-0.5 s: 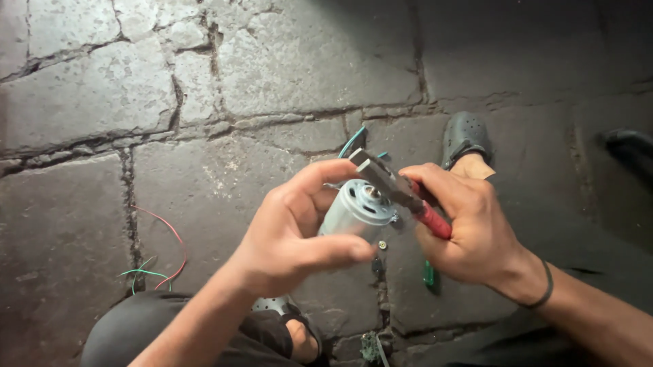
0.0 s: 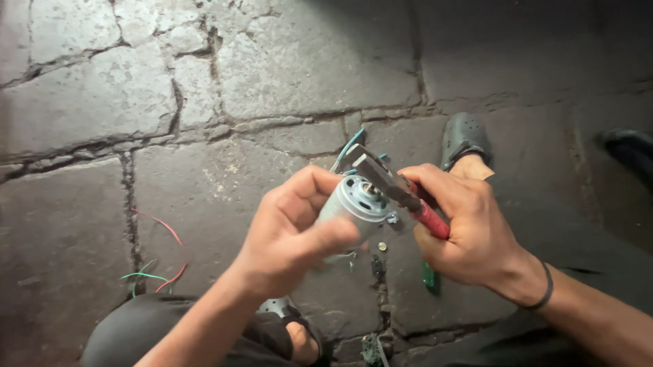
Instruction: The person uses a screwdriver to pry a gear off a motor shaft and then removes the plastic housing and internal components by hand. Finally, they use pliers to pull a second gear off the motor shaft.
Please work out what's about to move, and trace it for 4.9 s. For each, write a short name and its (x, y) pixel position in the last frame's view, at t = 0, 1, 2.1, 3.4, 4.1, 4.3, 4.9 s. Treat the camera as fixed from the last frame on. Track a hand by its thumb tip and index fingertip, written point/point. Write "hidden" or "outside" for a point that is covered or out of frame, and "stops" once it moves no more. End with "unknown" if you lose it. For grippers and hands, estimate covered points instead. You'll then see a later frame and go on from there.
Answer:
silver cylindrical motor with wires: (352, 211) (301, 174) (303, 199) (302, 207) (327, 209) (326, 217) (330, 221)
red-handled pliers: (409, 199) (415, 212) (403, 214) (405, 213) (398, 213) (398, 219) (405, 218)
left hand: (349, 222)/(354, 196) (318, 200)/(311, 148) (317, 231)/(312, 175) (321, 229)/(318, 186) (349, 216)/(323, 173) (354, 234)/(340, 208) (362, 239)/(315, 201)
right hand: (425, 222)/(396, 190) (440, 253)/(414, 233) (427, 223)/(419, 193) (430, 226)/(408, 194) (416, 232)/(401, 200) (415, 240)/(401, 206) (418, 229)/(403, 200)

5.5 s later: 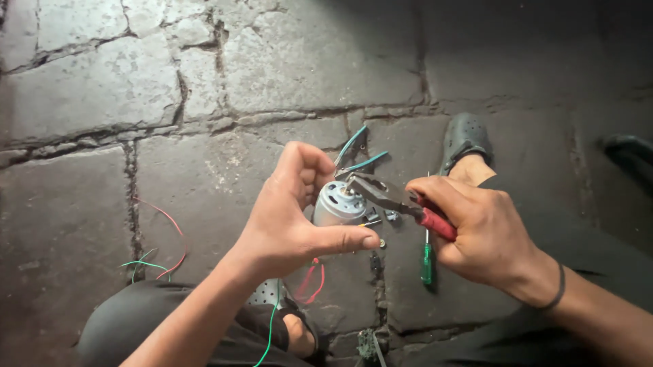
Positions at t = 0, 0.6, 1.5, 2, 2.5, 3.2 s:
silver cylindrical motor with wires: (337, 210) (341, 217) (343, 218) (346, 210) (333, 215) (356, 210)
red-handled pliers: (410, 209) (417, 207) (416, 208) (416, 195) (404, 204) (428, 204)
left hand: (371, 236)/(337, 169) (343, 215)/(343, 166) (325, 214)/(371, 163) (327, 195)/(352, 170) (355, 226)/(350, 168) (338, 173)/(379, 152)
right hand: (423, 215)/(411, 190) (431, 216)/(416, 187) (430, 218)/(410, 193) (420, 214)/(409, 193) (417, 223)/(402, 196) (439, 226)/(421, 198)

